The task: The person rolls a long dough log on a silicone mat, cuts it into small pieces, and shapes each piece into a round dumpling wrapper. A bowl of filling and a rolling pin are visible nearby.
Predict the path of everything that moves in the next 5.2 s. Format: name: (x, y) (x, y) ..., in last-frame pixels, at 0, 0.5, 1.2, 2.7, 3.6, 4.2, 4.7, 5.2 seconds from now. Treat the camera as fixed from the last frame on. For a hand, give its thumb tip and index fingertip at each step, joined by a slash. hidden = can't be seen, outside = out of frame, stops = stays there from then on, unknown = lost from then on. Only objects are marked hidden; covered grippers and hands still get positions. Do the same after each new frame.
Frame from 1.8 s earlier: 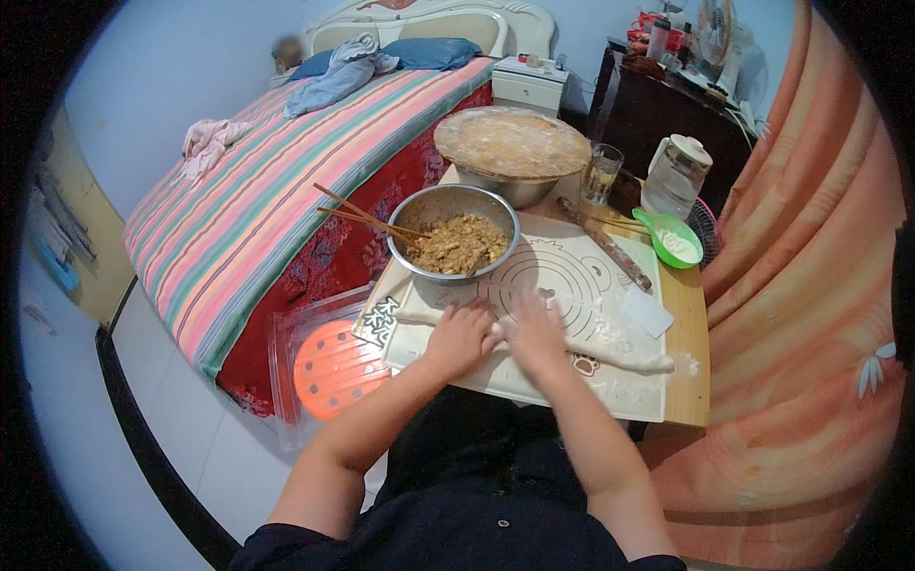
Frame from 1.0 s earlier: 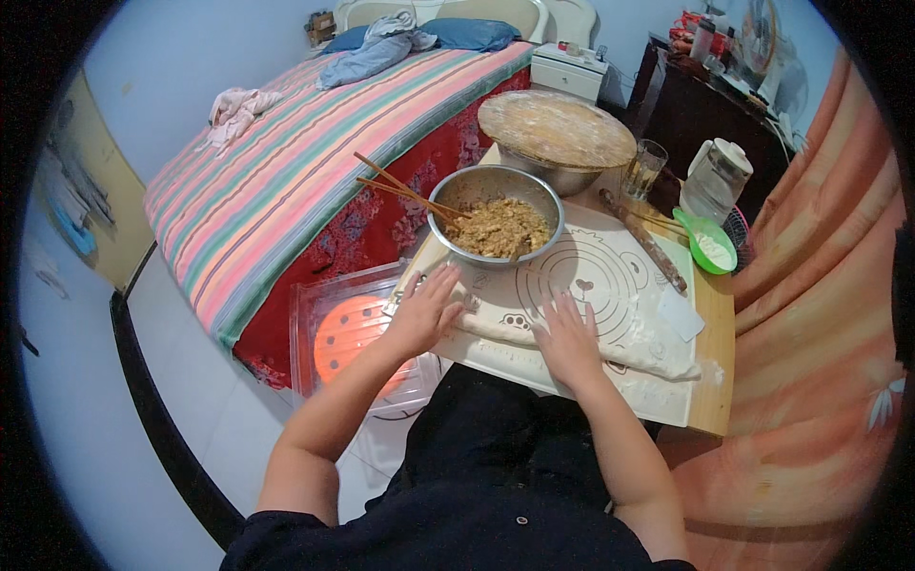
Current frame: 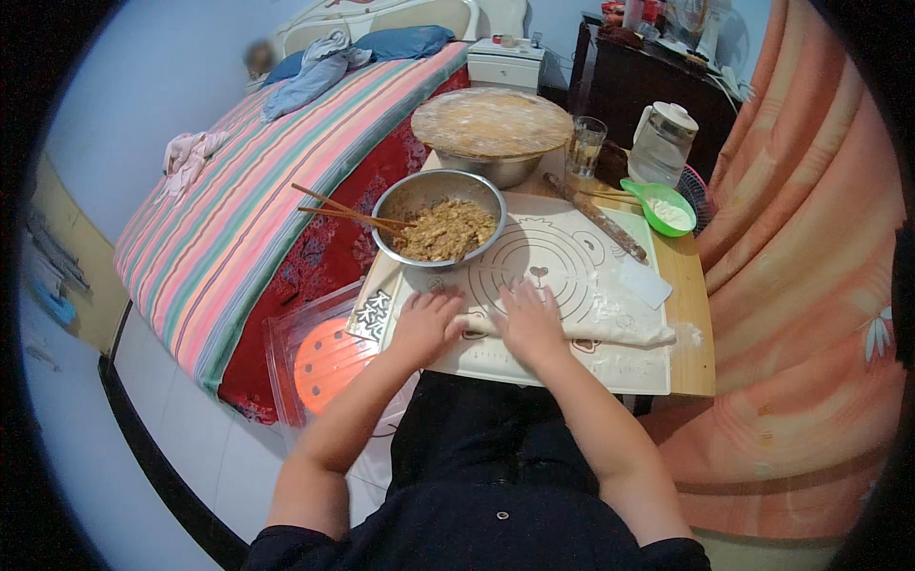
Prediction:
long white dough log: (508, 327) (519, 355) (497, 337) (464, 325) (466, 317) (463, 315) (473, 327) (474, 332)
left hand: (462, 326)/(460, 297) (450, 329)/(464, 321) (457, 336)/(476, 320) (541, 317)/(541, 287) (561, 298)/(553, 269) (541, 321)/(537, 289) (559, 380)/(569, 337) (565, 377)/(569, 333)
right hand: (496, 318)/(507, 287) (550, 368)/(552, 343) (520, 358)/(520, 335) (566, 309)/(578, 283) (570, 295)/(579, 270) (552, 316)/(557, 289) (568, 373)/(579, 337) (567, 366)/(573, 331)

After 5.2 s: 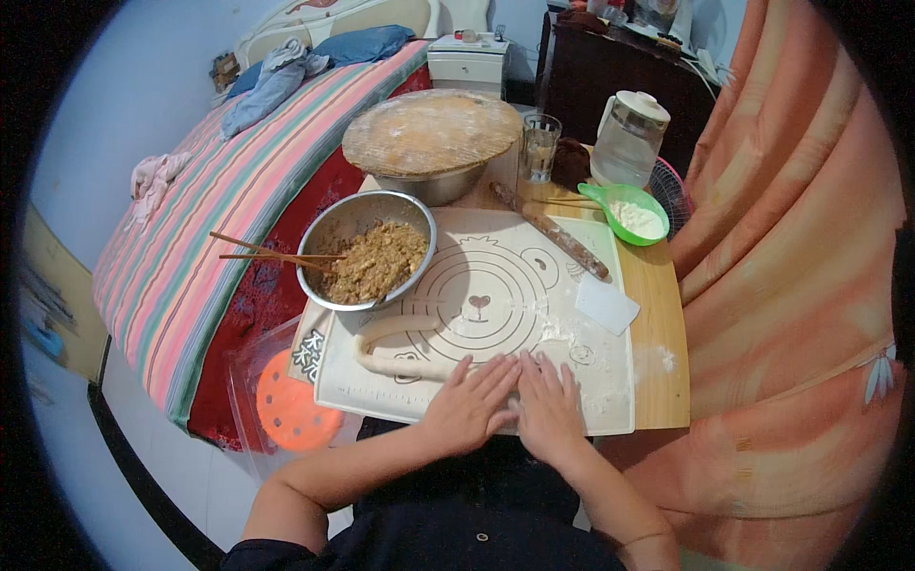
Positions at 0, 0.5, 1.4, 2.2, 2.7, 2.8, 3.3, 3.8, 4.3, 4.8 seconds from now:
long white dough log: (412, 368) (418, 339) (418, 368) (408, 349) (408, 352) (411, 354) (457, 351) (457, 358) (483, 354) (480, 345)
left hand: (514, 413)/(516, 365) (503, 317)/(494, 289) (515, 382)/(519, 348) (479, 325)/(471, 296) (498, 362)/(492, 318) (485, 370)/(482, 324) (443, 363)/(449, 338) (432, 327)/(433, 299) (431, 345)/(424, 310) (457, 339)/(445, 306)
right hand: (518, 399)/(524, 360) (542, 305)/(549, 277) (527, 392)/(532, 355) (532, 287)/(545, 256) (493, 335)/(506, 301) (500, 347)/(508, 311) (510, 354)/(515, 311) (519, 361)/(511, 338) (504, 319)/(507, 292) (475, 327)/(482, 295)

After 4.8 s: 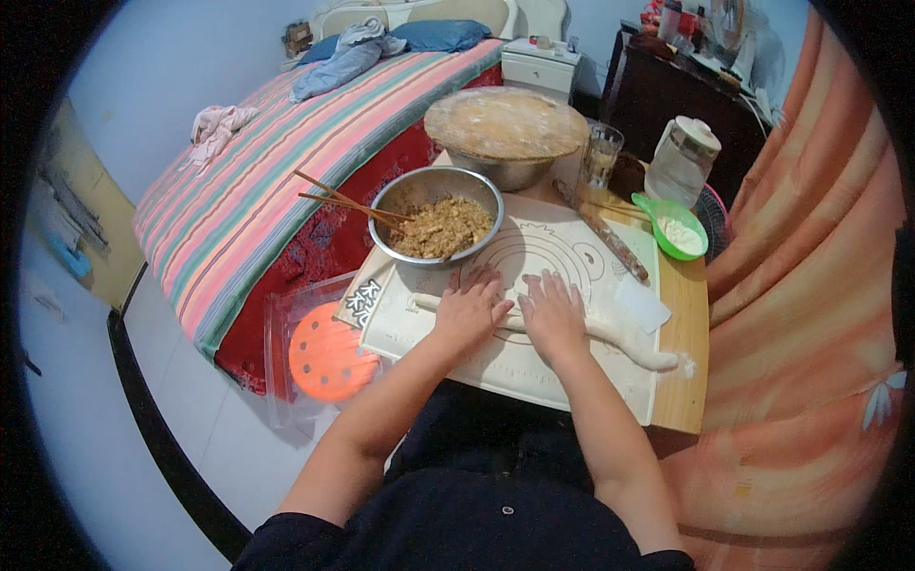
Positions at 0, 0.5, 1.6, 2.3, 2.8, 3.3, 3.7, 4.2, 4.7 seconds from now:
long white dough log: (523, 324) (516, 324) (515, 329) (504, 341) (505, 333) (503, 330) stops
left hand: (505, 314)/(498, 284) (470, 311)/(458, 285) (419, 316)/(434, 299) (562, 386)/(577, 348) (574, 364)/(588, 331) (566, 367)/(580, 351) (572, 364)/(578, 349) (573, 353)/(581, 340) (575, 364)/(577, 351)
right hand: (523, 307)/(533, 280) (520, 303)/(534, 276) (553, 355)/(557, 330) (586, 377)/(595, 345) (607, 349)/(616, 325) (590, 365)/(592, 352) (595, 367)/(601, 356) (592, 363)/(599, 344) (587, 369)/(590, 351)

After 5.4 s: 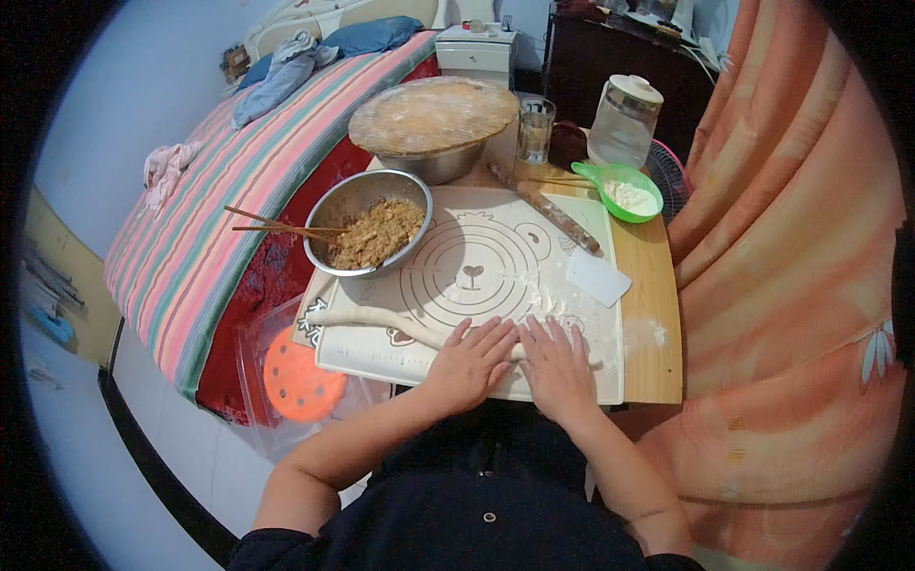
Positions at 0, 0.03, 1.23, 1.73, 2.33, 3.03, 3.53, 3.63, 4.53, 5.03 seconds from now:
long white dough log: (440, 341) (441, 341) (443, 331) (443, 321) (478, 339) (466, 347) (455, 337) (449, 335) (447, 337) (457, 348)
left hand: (508, 354)/(512, 320) (511, 349)/(513, 316) (520, 336)/(528, 303) (483, 335)/(490, 300) (447, 321)/(445, 291) (418, 358)/(413, 320) (388, 352)/(381, 315) (383, 334)/(376, 302) (375, 341)/(370, 308) (360, 354)/(369, 335)
right hand: (525, 349)/(528, 317) (525, 347)/(528, 316) (543, 322)/(551, 289) (546, 348)/(537, 322) (546, 301)/(547, 276) (480, 353)/(481, 315) (473, 311)/(481, 278) (453, 300)/(464, 269) (417, 337)/(421, 299) (493, 353)/(493, 324)

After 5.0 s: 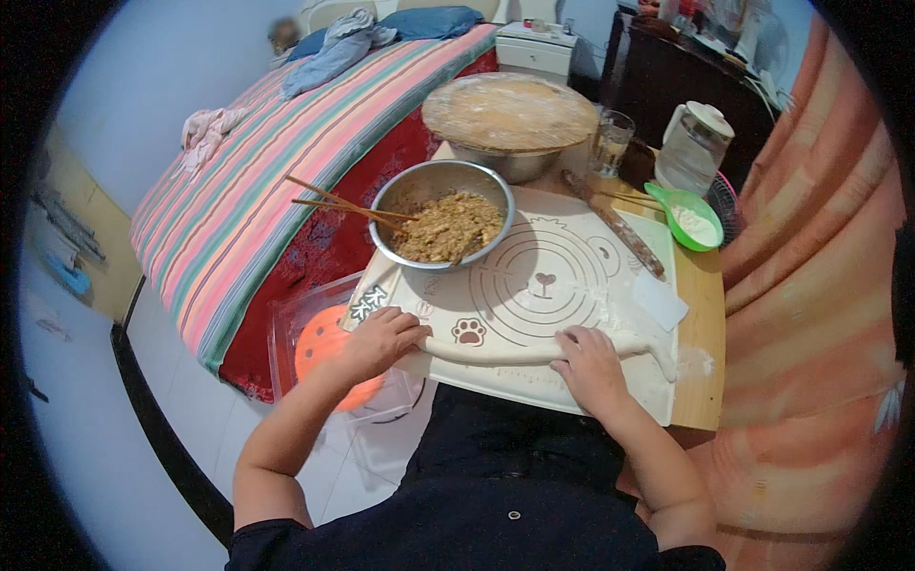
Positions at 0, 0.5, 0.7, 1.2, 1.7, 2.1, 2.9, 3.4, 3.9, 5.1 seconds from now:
long white dough log: (518, 357) (540, 370) (541, 372) (517, 341) (475, 337) (477, 354) (481, 327) (480, 326) (476, 329) (488, 346)
left hand: (413, 352)/(426, 333) (420, 338)/(435, 324) (458, 324)/(487, 312) (478, 345)/(496, 326) (534, 342)/(547, 312) (550, 411)/(564, 362) (570, 333)/(576, 289) (578, 330)/(582, 290) (578, 345)/(582, 305) (593, 360)/(602, 340)
right hand: (552, 366)/(556, 337) (581, 389)/(582, 361) (587, 387)/(585, 360) (557, 365)/(554, 338) (599, 355)/(603, 328) (569, 390)/(578, 352) (612, 313)/(619, 288) (617, 304)/(623, 283) (593, 343)/(607, 308) (639, 310)/(660, 282)

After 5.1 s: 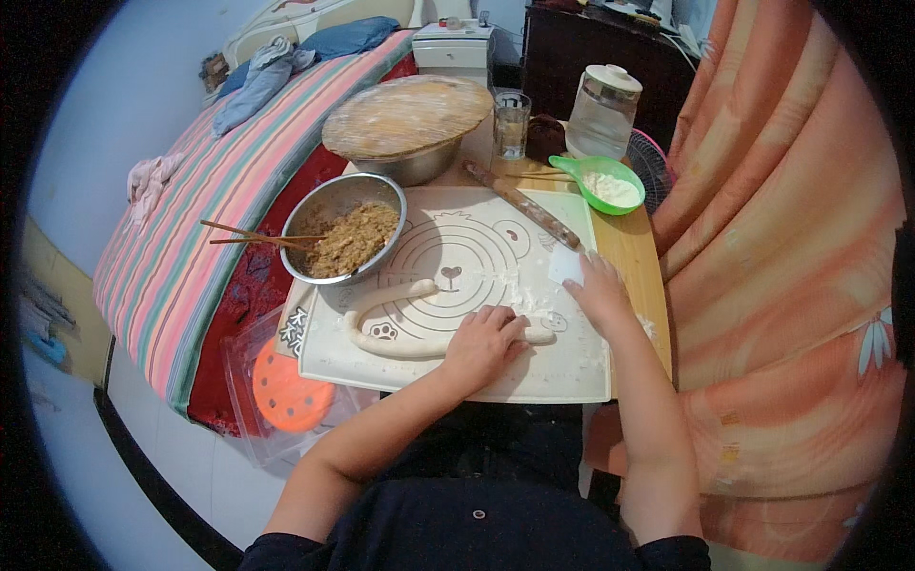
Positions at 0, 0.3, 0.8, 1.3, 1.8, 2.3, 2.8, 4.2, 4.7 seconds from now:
white plastic dough scraper: (573, 268) (576, 271) (572, 319) (559, 310) (583, 328) (573, 310) (572, 320) (535, 307) (540, 310)
left hand: (519, 346)/(524, 324) (516, 356)/(516, 339) (550, 315)/(542, 285) (558, 302)/(549, 280) (500, 359)/(508, 332) (533, 348)/(536, 321) (536, 343)/(537, 335) (523, 333)/(521, 321) (513, 336)/(513, 330)
right hand: (566, 286)/(585, 255) (578, 290)/(593, 260) (577, 296)/(572, 289) (551, 336)/(569, 295) (586, 325)/(596, 314) (576, 312)/(585, 309) (577, 316)/(590, 312) (541, 306)/(551, 302) (545, 309)/(560, 304)

